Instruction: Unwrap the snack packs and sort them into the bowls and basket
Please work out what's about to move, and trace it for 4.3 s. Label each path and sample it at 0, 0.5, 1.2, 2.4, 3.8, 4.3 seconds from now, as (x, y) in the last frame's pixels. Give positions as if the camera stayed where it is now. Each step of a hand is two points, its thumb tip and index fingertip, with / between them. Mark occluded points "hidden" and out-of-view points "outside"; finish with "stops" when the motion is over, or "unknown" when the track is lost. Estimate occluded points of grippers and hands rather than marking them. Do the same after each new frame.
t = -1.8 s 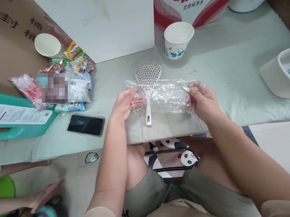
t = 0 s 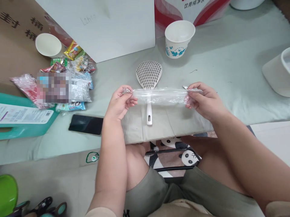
clear plastic wrapper: (161, 96) (150, 102) (196, 112) (172, 107) (169, 99) (177, 60)
left hand: (134, 93)/(131, 91) (133, 87)/(126, 83) (151, 99)/(150, 98) (173, 113)/(172, 116) (171, 100)/(171, 94) (155, 87)/(153, 86)
right hand: (184, 94)/(189, 92) (174, 114)/(170, 103) (197, 108)/(178, 104) (168, 108)/(171, 120) (171, 102)/(169, 96) (178, 64)/(179, 61)

